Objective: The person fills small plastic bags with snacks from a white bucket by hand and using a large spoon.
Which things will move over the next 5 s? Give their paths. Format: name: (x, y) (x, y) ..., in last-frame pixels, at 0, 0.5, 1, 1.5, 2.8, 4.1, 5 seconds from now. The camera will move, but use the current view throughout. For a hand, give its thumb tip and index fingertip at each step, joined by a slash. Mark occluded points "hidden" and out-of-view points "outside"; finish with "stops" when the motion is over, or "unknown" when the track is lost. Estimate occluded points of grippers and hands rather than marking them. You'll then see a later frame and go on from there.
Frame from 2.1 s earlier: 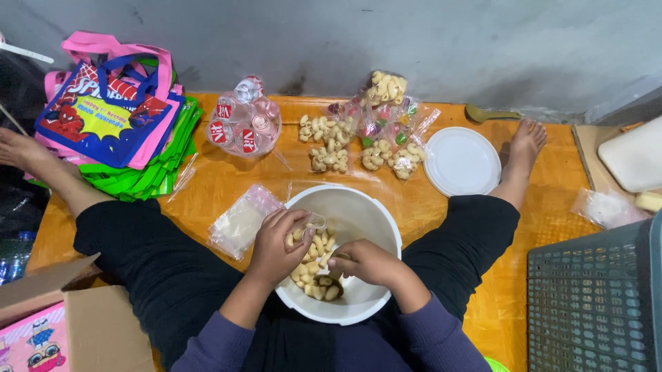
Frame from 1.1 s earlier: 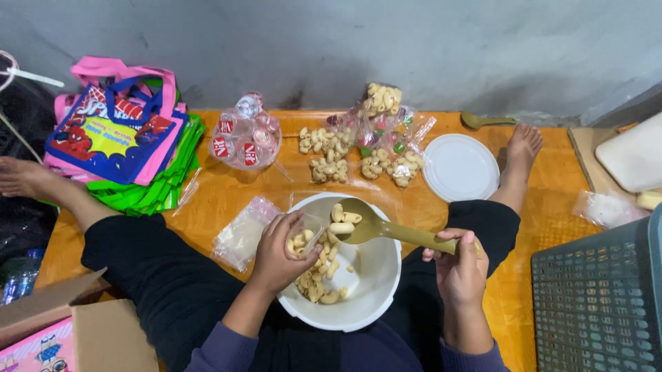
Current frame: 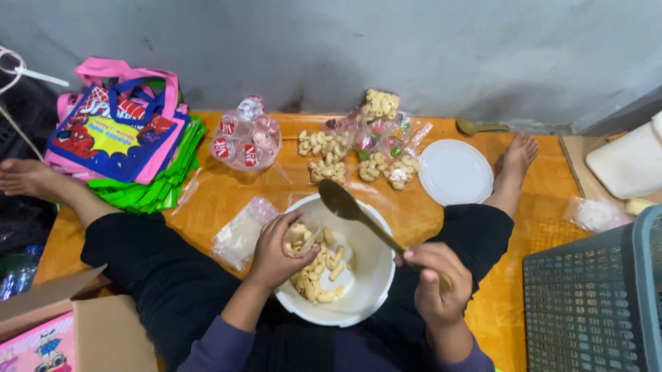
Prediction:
large olive-green spoon: (374, 227) (331, 242) (335, 271) (372, 251) (344, 272) (384, 240) (346, 271)
left hand: (318, 249)/(303, 211) (316, 241)/(309, 232) (316, 251)/(296, 205) (315, 253)/(298, 207) (314, 244)/(312, 218) (320, 257)/(308, 213) (313, 234)/(319, 222)
right hand: (428, 270)/(405, 253) (330, 257)/(329, 253) (335, 252)/(336, 259) (426, 219)/(407, 236) (350, 268)/(346, 267) (449, 251)/(436, 256) (348, 269)/(344, 265)

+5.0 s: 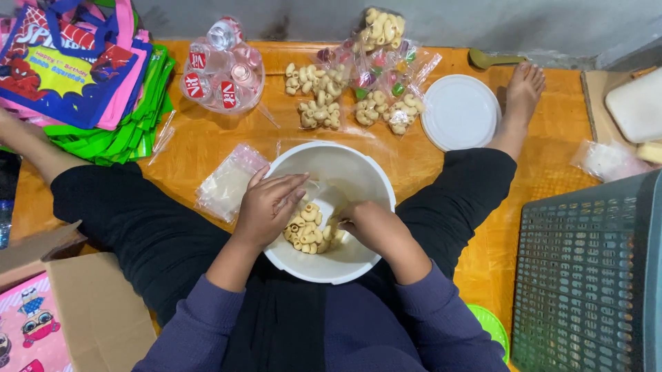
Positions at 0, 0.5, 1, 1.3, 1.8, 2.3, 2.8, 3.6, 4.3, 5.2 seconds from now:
large olive-green spoon: (340, 227) (337, 230) (348, 232) (351, 227) (376, 197) (367, 194) (328, 239) (365, 217) (383, 185) (325, 241)
small clear bag of snacks: (302, 193) (293, 196) (289, 192) (287, 191) (294, 195) (294, 190) (298, 197) (287, 192) (292, 195) (301, 195)
left hand: (303, 190)/(309, 176) (308, 195)/(304, 169) (312, 208)/(291, 161) (302, 211)/(279, 155) (315, 213)/(300, 167) (312, 207)/(301, 169) (308, 195)/(310, 191) (309, 207)/(280, 159) (312, 211)/(295, 165) (312, 204)/(310, 175)
right hand: (343, 226)/(339, 221) (335, 229)/(336, 221) (356, 217)/(355, 217) (392, 179)/(385, 191) (464, 213)/(439, 215) (388, 210)/(386, 205) (332, 240)/(328, 238) (420, 170)/(406, 183) (430, 224)/(416, 211) (323, 246)/(325, 244)

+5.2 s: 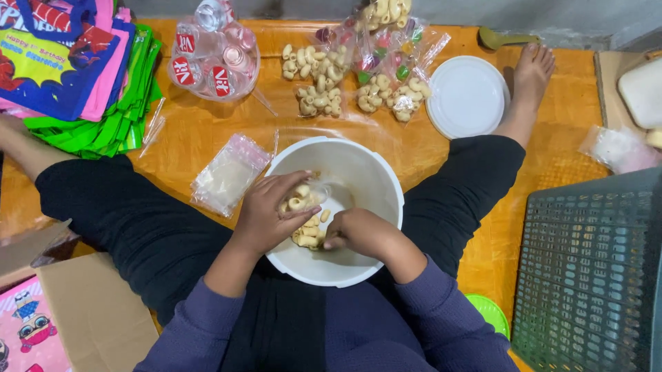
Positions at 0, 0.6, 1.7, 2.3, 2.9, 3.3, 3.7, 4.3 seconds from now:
large olive-green spoon: (328, 241) (331, 236) (333, 230) (336, 230) (376, 222) (382, 230) (364, 220) hidden
small clear bag of snacks: (303, 197) (303, 197) (302, 197) (302, 197) (295, 196) (300, 198) (298, 195) (329, 211)
left hand: (316, 207)/(313, 177) (316, 206)/(311, 174) (316, 205)/(309, 174) (317, 208)/(309, 175) (313, 213)/(292, 161) (317, 218)/(298, 162) (314, 209)/(301, 168) (324, 240)/(317, 176)
right hand: (327, 246)/(328, 244) (325, 241)/(330, 236) (322, 226)/(327, 228) (334, 212)/(335, 220) (468, 170)/(425, 199) (484, 275)/(430, 242) (369, 217)/(368, 214) (317, 231)/(328, 210)

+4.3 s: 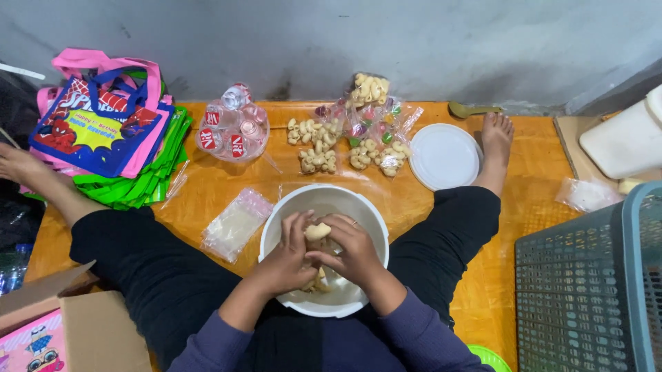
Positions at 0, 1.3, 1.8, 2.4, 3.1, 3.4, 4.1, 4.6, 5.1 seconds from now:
left hand: (314, 268)/(309, 211) (327, 265)/(321, 228) (330, 264)/(323, 231) (330, 247)/(325, 225) (308, 220)/(310, 217) (310, 224)/(311, 219) (321, 234)/(320, 227) (308, 225)/(313, 224) (319, 231)/(321, 229)
right hand: (306, 254)/(316, 236) (351, 211)/(356, 216) (353, 211)/(355, 217) (334, 218)/(338, 233) (326, 231)/(329, 222) (328, 228)/(331, 224) (325, 231)/(325, 230) stops

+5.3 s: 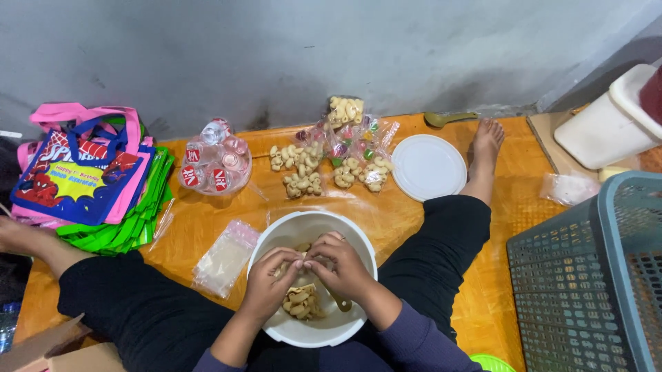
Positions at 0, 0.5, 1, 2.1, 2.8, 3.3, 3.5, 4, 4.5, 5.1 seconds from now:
white plastic bucket: (312, 278) (312, 278) (312, 278) (329, 277) (303, 259) (316, 253) (317, 262) (327, 281) stops
small clear bag of snacks: (301, 259) (287, 259) (290, 244) (313, 245) (305, 119) stops
left hand: (300, 262)/(302, 262) (272, 250)/(277, 253) (269, 247)/(272, 251) (275, 263)/(275, 263) (276, 251)/(248, 223) (261, 244)/(253, 225) (259, 246)/(255, 226) (239, 262)/(226, 251) (235, 263)/(238, 261) (221, 263)/(227, 253)
right hand: (303, 263)/(305, 260) (305, 263)/(318, 261) (304, 258)/(318, 265) (348, 219)/(350, 225) (339, 168)/(329, 171) (331, 208)/(322, 186) (336, 230)/(329, 200) (349, 251)/(346, 216) (353, 244)/(352, 212) (352, 244)/(350, 212)

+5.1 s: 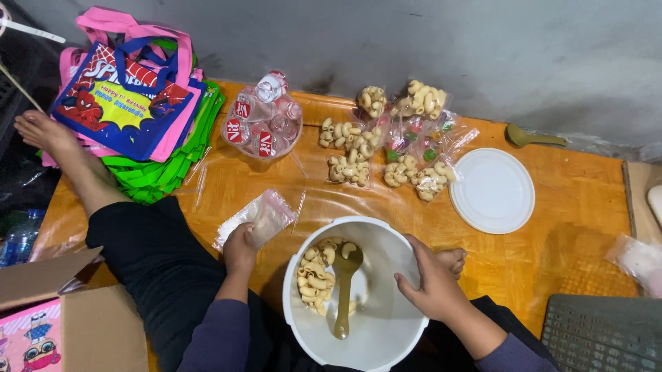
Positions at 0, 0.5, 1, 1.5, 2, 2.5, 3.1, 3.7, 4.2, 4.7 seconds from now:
white plastic bucket: (356, 295) (355, 293) (356, 293) (355, 293) (355, 292) (351, 293) (346, 293) (342, 285) stops
empty clear plastic bag: hidden hidden hidden hidden (242, 228) (207, 221) (254, 305) (359, 333) (353, 314) (382, 323)
left hand: (245, 235)/(252, 225) (243, 228)/(246, 233) (249, 227)/(247, 224) (259, 228)/(247, 239) (244, 221)/(239, 232) (210, 221)/(204, 221) (233, 270)/(240, 263) (360, 296)/(348, 292) (352, 281)/(343, 278) (376, 322)/(385, 279)
right hand: (396, 276)/(403, 237) (395, 279)/(401, 239) (395, 279)/(401, 238) (396, 278)/(400, 239) (396, 278)/(401, 239) (398, 279)/(403, 238) (395, 295)/(402, 252) (394, 334)/(398, 323) (393, 312)/(397, 310) (398, 320)/(395, 318)

